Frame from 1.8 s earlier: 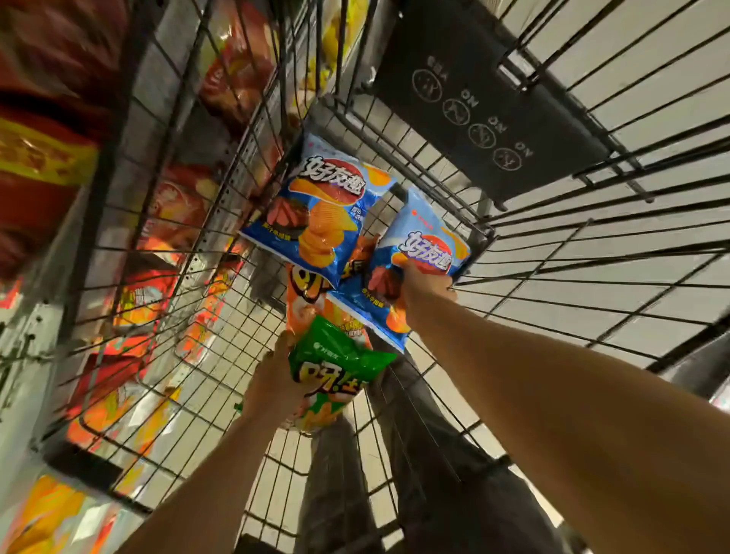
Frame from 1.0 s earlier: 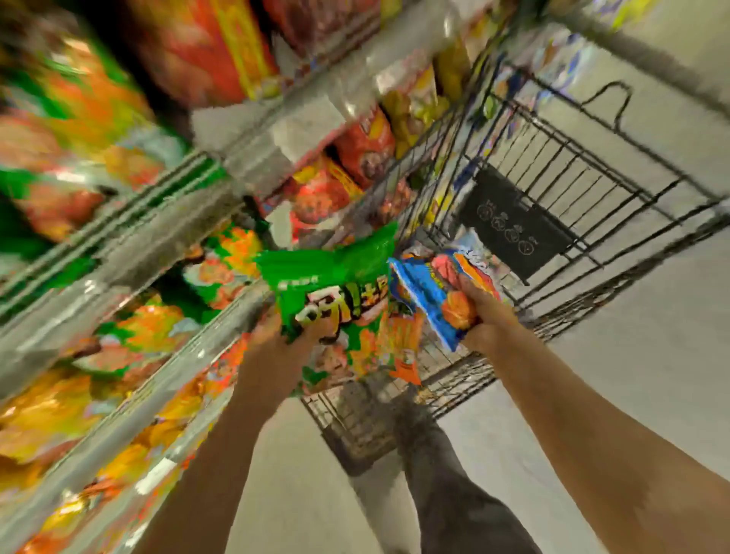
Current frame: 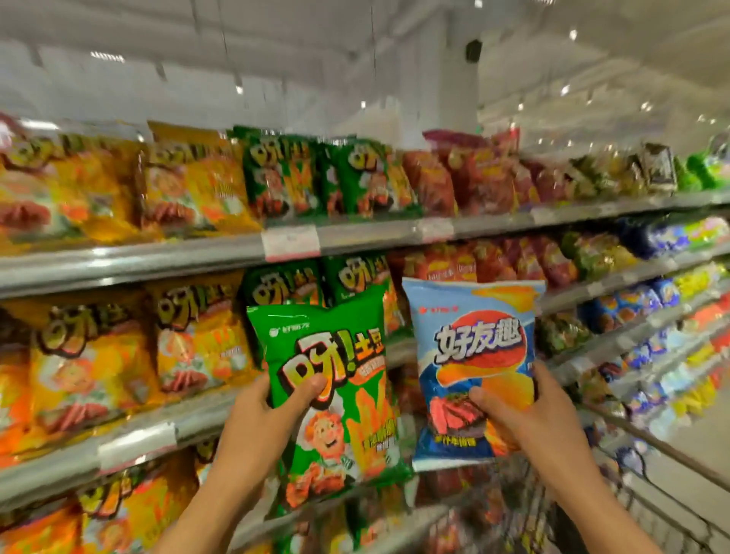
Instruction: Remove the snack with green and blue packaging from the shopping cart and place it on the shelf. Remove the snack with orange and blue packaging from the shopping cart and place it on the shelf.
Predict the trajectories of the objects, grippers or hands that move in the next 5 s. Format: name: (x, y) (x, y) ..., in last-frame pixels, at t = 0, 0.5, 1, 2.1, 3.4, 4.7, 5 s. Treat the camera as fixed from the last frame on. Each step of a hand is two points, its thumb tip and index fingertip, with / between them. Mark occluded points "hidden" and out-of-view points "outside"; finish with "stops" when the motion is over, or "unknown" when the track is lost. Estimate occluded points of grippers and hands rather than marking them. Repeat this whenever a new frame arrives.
green potato snack bag: (333, 394) (317, 168) (300, 191) (297, 184) stops
blue steak-flavor chip bag: (473, 371) (446, 222) (406, 182) (43, 158) outside outside hidden
left hand: (321, 376)/(318, 385) (301, 128)/(294, 138) (297, 155)/(277, 157) outside outside outside (145, 498)/(199, 435)
right hand: (474, 388)/(496, 363) (445, 227)/(456, 215) (413, 187)/(408, 178) (42, 164)/(73, 151) outside outside (205, 430)/(253, 388)

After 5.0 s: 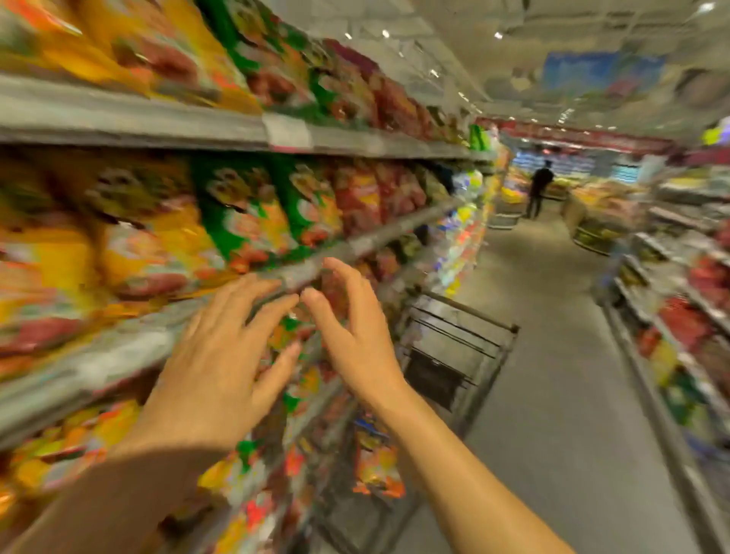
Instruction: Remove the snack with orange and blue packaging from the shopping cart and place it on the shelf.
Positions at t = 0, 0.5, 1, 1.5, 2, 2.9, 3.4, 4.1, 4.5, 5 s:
blue steak-flavor chip bag: (371, 428) (371, 428) (371, 428) (371, 428) (376, 429) (435, 362) (462, 395) (376, 389) (300, 385) (114, 516)
orange potato snack bag: (378, 466) (378, 466) (378, 466) (378, 466) (378, 466) (396, 398) (479, 491) (383, 445) (305, 481) outside
left hand: (295, 348)/(288, 304) (390, 377)/(384, 357) (374, 406)/(368, 397) (376, 445)/(367, 439) (382, 459)/(364, 455) (393, 400)/(389, 400) (481, 493)/(461, 491) (399, 436)/(351, 452) (312, 481)/(268, 497) unknown
right hand: (306, 295)/(323, 261) (421, 357)/(431, 346) (414, 387)/(427, 388) (402, 409)/(412, 415) (386, 415)/(390, 426) (453, 364)/(449, 357) (507, 386)/(475, 370) (408, 355)/(377, 337) (339, 352)/(295, 335) (187, 465)/(119, 433)

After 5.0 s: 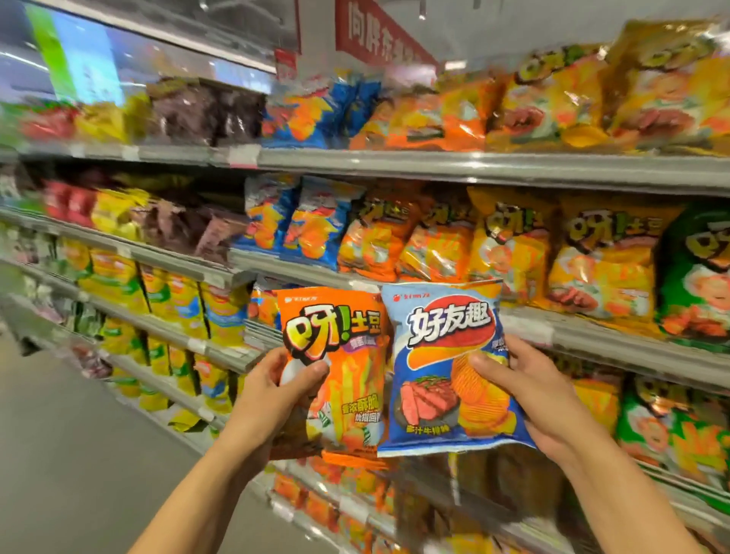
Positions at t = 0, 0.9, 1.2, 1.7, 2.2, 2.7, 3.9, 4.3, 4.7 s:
blue steak-flavor chip bag: (448, 366) (263, 94) (250, 71) (269, 121) (273, 118) hidden (267, 125) stops
orange potato snack bag: (334, 371) (152, 165) (158, 155) (167, 156) (180, 160) (211, 139) (390, 120) (381, 125) (381, 125)
left hand: (327, 366)/(320, 359) (131, 150)/(132, 148) (137, 143)/(139, 140) (148, 147)/(152, 142) (158, 152)/(168, 146) (192, 129)/(200, 121) (378, 97)/(367, 74) (383, 142)/(395, 122) (373, 150)/(387, 133)
right hand: (471, 358)/(469, 328) (251, 78)/(257, 65) (240, 63)/(252, 49) (269, 114)/(264, 110) (266, 115)/(274, 108) (258, 98)/(265, 76) (396, 126)/(413, 116) (370, 85)/(380, 74) (366, 109)/(386, 95)

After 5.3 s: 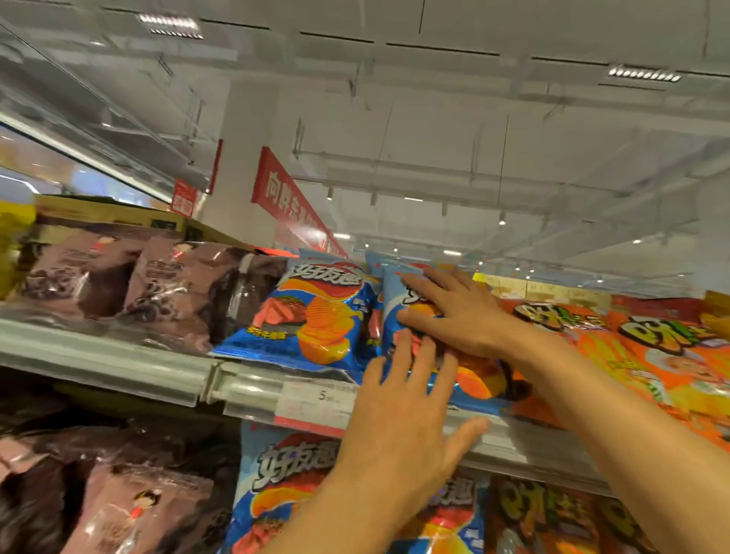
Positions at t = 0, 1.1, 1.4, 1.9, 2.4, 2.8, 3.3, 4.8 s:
left hand: (483, 418)/(449, 343) (598, 447)/(544, 399) outside/(668, 405) outside outside outside outside outside
right hand: (399, 312)/(401, 274) (532, 339)/(530, 309) (688, 371)/(661, 341) outside outside outside outside outside

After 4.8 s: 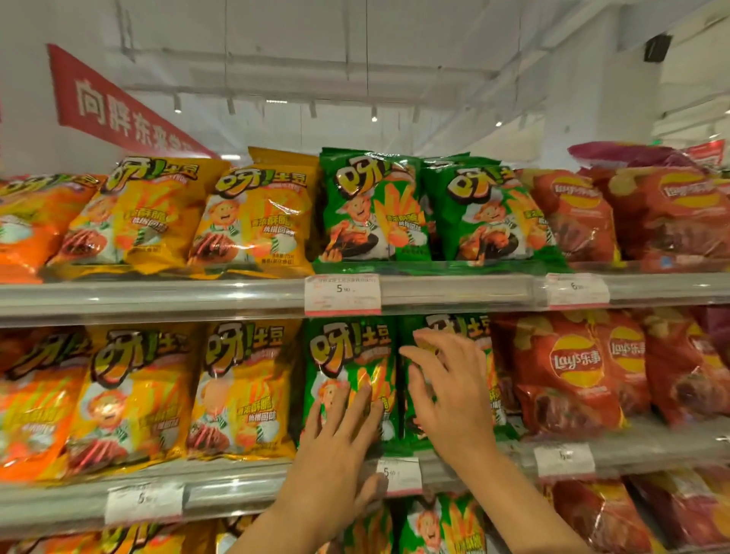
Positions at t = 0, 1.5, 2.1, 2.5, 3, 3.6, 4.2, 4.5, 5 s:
left hand: (388, 471)/(380, 397) (29, 523)/(50, 457) outside/(18, 409) outside/(12, 414) outside outside outside outside outside
right hand: (415, 364)/(412, 343) (79, 519)/(93, 456) (60, 389)/(110, 348) (5, 387)/(46, 345) (4, 379)/(33, 351) outside outside outside outside

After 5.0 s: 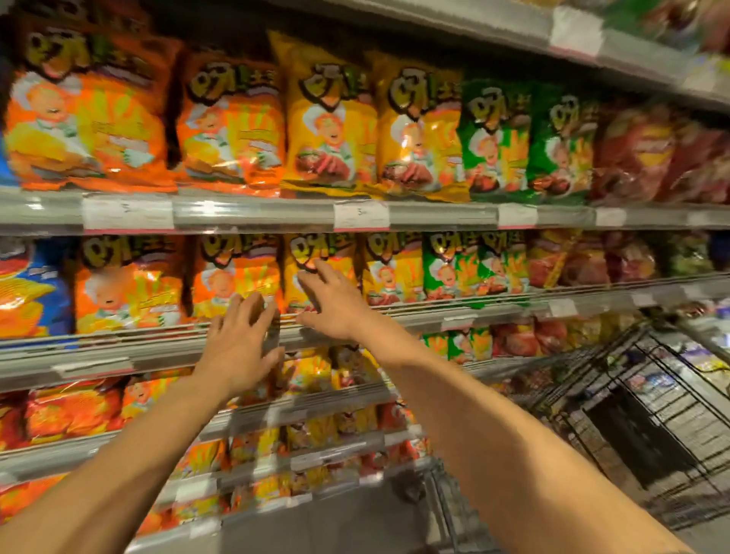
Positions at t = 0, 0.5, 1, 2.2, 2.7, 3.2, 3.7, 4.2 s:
left hand: (290, 342)/(278, 294) (405, 353)/(401, 308) (428, 334)/(425, 294) (376, 415)/(360, 375) (329, 424)/(308, 395) (267, 419)/(245, 388) (252, 437)/(229, 398) (202, 434)/(174, 401)
right hand: (303, 314)/(306, 271) (468, 350)/(467, 316) (460, 357)/(466, 318) (406, 390)/(412, 356) (329, 376)/(326, 356) (333, 362)/(327, 339) (319, 377)/(325, 349) (172, 372)/(177, 356)

